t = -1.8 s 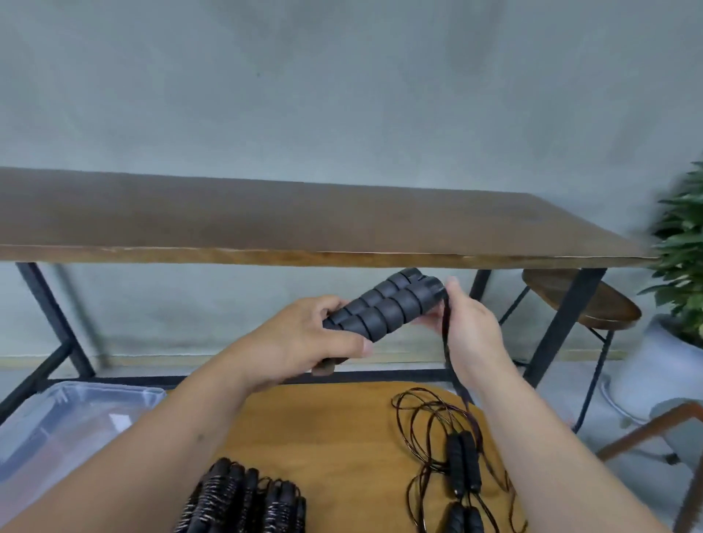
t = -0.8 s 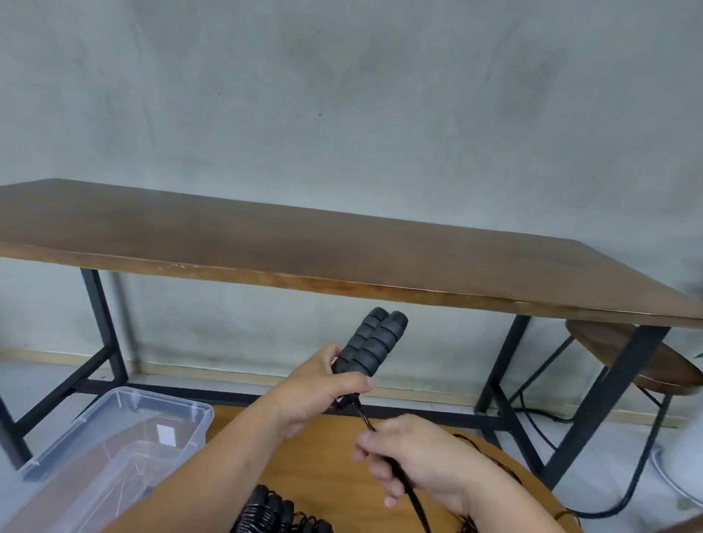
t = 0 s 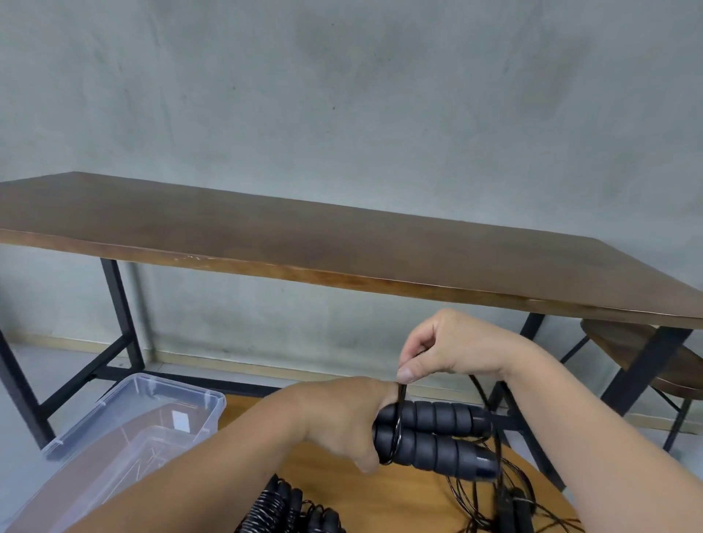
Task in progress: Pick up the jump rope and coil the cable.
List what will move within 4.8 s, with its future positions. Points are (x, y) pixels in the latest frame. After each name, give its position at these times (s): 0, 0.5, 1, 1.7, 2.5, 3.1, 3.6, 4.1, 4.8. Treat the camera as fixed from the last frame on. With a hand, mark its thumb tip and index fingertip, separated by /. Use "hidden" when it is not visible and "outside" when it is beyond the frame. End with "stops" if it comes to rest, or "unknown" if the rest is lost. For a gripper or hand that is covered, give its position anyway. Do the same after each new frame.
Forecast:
black jump rope with foam handles: (409, 433) (387, 376) (386, 370) (397, 417) (409, 384) (387, 370) (388, 388) (411, 400) (449, 386)
left hand: (375, 459)/(394, 423) (375, 419)/(380, 368) (375, 404)/(379, 363) (367, 418)/(388, 392) (411, 430)/(408, 385) (386, 396)/(387, 353) (361, 388)/(379, 360) (390, 393)/(411, 374) (426, 409)/(456, 374)
right hand: (393, 379)/(400, 373) (386, 383)/(385, 391) (380, 411)/(376, 437) (395, 394)/(400, 391) (401, 372)/(408, 377) (383, 394)/(388, 432) (383, 408)/(397, 427) (410, 398)/(421, 384) (455, 354)/(449, 365)

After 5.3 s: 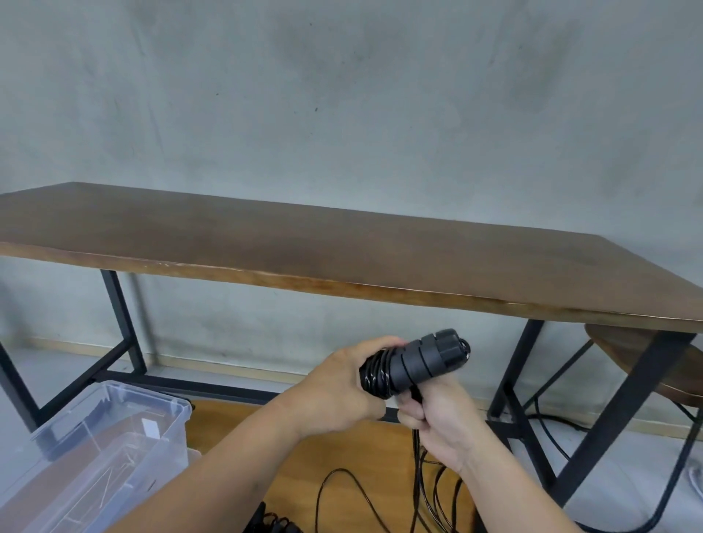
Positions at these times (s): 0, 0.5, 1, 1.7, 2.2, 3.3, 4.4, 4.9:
black jump rope with foam handles: (393, 369) (378, 355) (370, 378) (379, 403) (375, 381) (359, 374) (375, 418) (376, 386)
left hand: (378, 403)/(414, 343) (378, 382)/(385, 331) (344, 382)/(359, 345) (353, 409)/(388, 383) (355, 411)/(391, 366) (334, 385)/(344, 349) (351, 432)/(401, 396) (353, 424)/(391, 376)
right hand: (400, 365)/(389, 374) (386, 382)/(369, 411) (379, 400)/(391, 424) (381, 370)/(392, 371) (387, 350)/(386, 358) (364, 410)/(374, 439) (386, 378)/(399, 395) (394, 378)/(396, 379)

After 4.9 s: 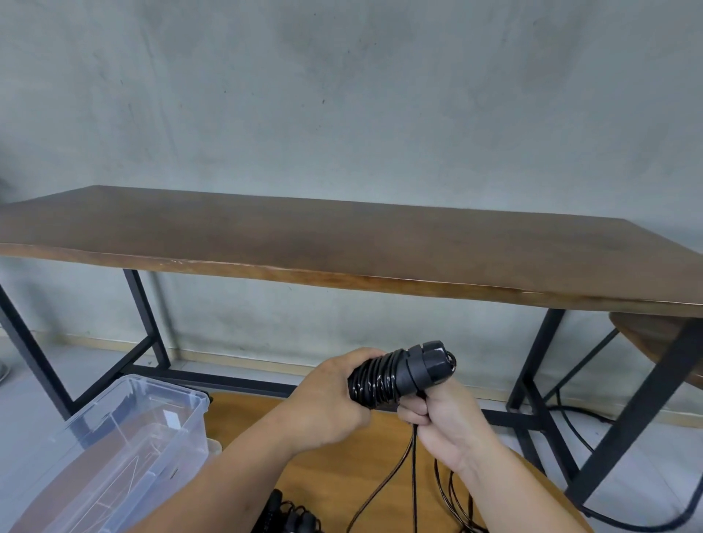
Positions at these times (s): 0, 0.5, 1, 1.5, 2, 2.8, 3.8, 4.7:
black jump rope with foam handles: (383, 378) (372, 366) (369, 380) (384, 413) (385, 396) (371, 357) (362, 387) (369, 376)
left hand: (361, 416)/(398, 368) (349, 392)/(380, 349) (339, 386)/(358, 349) (352, 413)/(399, 385) (350, 408)/(409, 377) (346, 392)/(385, 343) (331, 384)/(363, 345) (358, 434)/(394, 371)
right hand: (403, 370)/(404, 371) (394, 384)/(380, 401) (389, 411)/(398, 439) (404, 400)/(413, 400) (410, 366)/(420, 372) (404, 353)/(384, 358) (399, 391)/(410, 410) (418, 340)/(407, 362)

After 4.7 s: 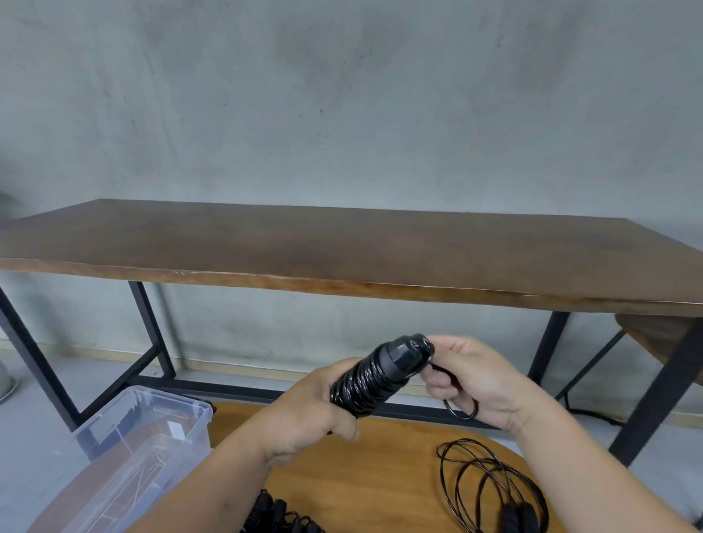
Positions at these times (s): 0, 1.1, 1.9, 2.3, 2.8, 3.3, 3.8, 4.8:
black jump rope with foam handles: (367, 384) (372, 419) (361, 434) (370, 442) (372, 429) (375, 438) stops
left hand: (357, 442)/(393, 378) (418, 421)/(402, 363) (381, 412)/(391, 399) (401, 436)/(400, 385) (404, 436)/(403, 376) (404, 444)/(402, 383) (400, 411)/(409, 401) (390, 407)/(408, 405)
right hand: (415, 347)/(405, 369) (372, 397)/(373, 402) (419, 367)/(424, 355) (412, 373)/(412, 362) (415, 376)/(410, 371) (419, 384)/(405, 383) (388, 394)/(382, 410) (414, 369)/(408, 367)

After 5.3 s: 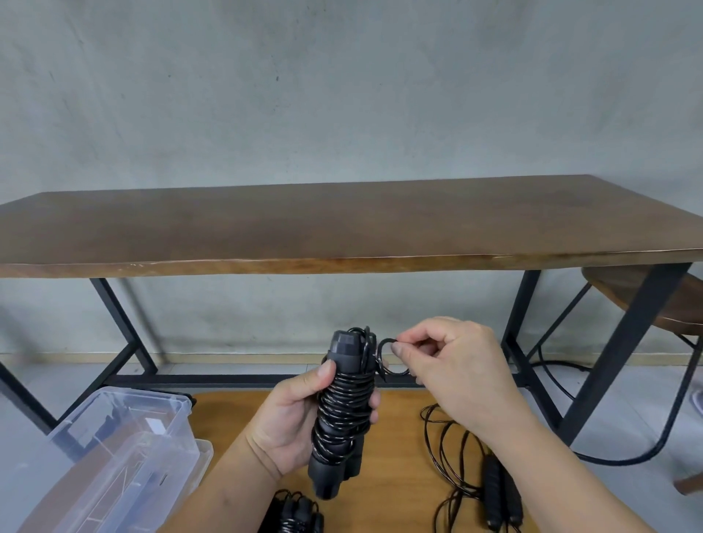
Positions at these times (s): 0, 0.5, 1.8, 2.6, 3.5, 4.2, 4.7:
black jump rope with foam handles: (344, 410) (347, 414) (353, 415) (365, 404) (364, 408) (376, 403) (370, 398)
left hand: (352, 366)/(383, 370) (361, 382)/(375, 381) (380, 393)/(389, 356) (390, 396)/(395, 345) (397, 392)/(399, 352) (406, 401)/(403, 342) (400, 398)/(398, 338)
right hand: (396, 344)/(395, 349) (398, 347)/(397, 350) (390, 346)/(386, 342) (399, 340)/(403, 344) (401, 346)/(401, 339) (412, 340)/(406, 335) (412, 340)/(413, 334)

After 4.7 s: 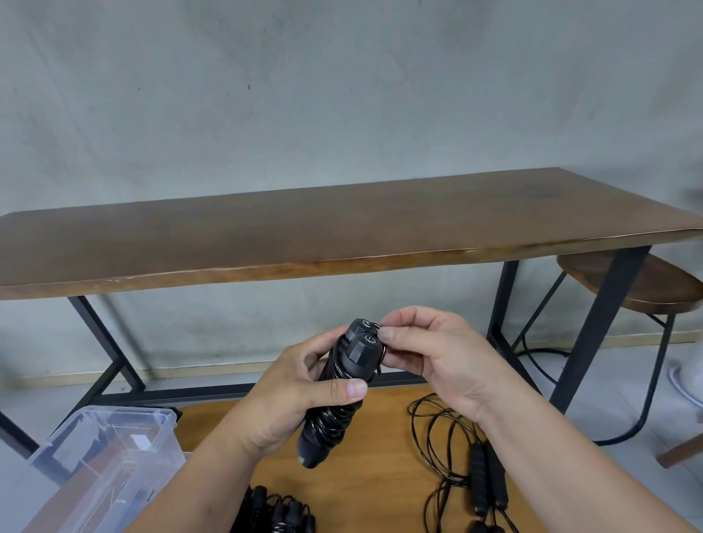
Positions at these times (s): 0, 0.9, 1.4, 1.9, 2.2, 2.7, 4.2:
black jump rope with foam handles: (339, 393) (336, 380) (345, 389) (353, 388) (355, 393) (362, 407) (335, 417)
left hand: (366, 391)/(367, 335) (353, 351)/(359, 344) (369, 368)/(374, 339) (386, 393)/(380, 330) (388, 395)/(382, 334) (392, 389)/(394, 355) (312, 378)/(324, 375)
right hand: (377, 335)/(378, 329) (373, 345)/(373, 325) (385, 324)/(376, 313) (389, 325)/(371, 323) (397, 324)/(380, 313) (400, 325)/(388, 324) (343, 421)/(360, 378)

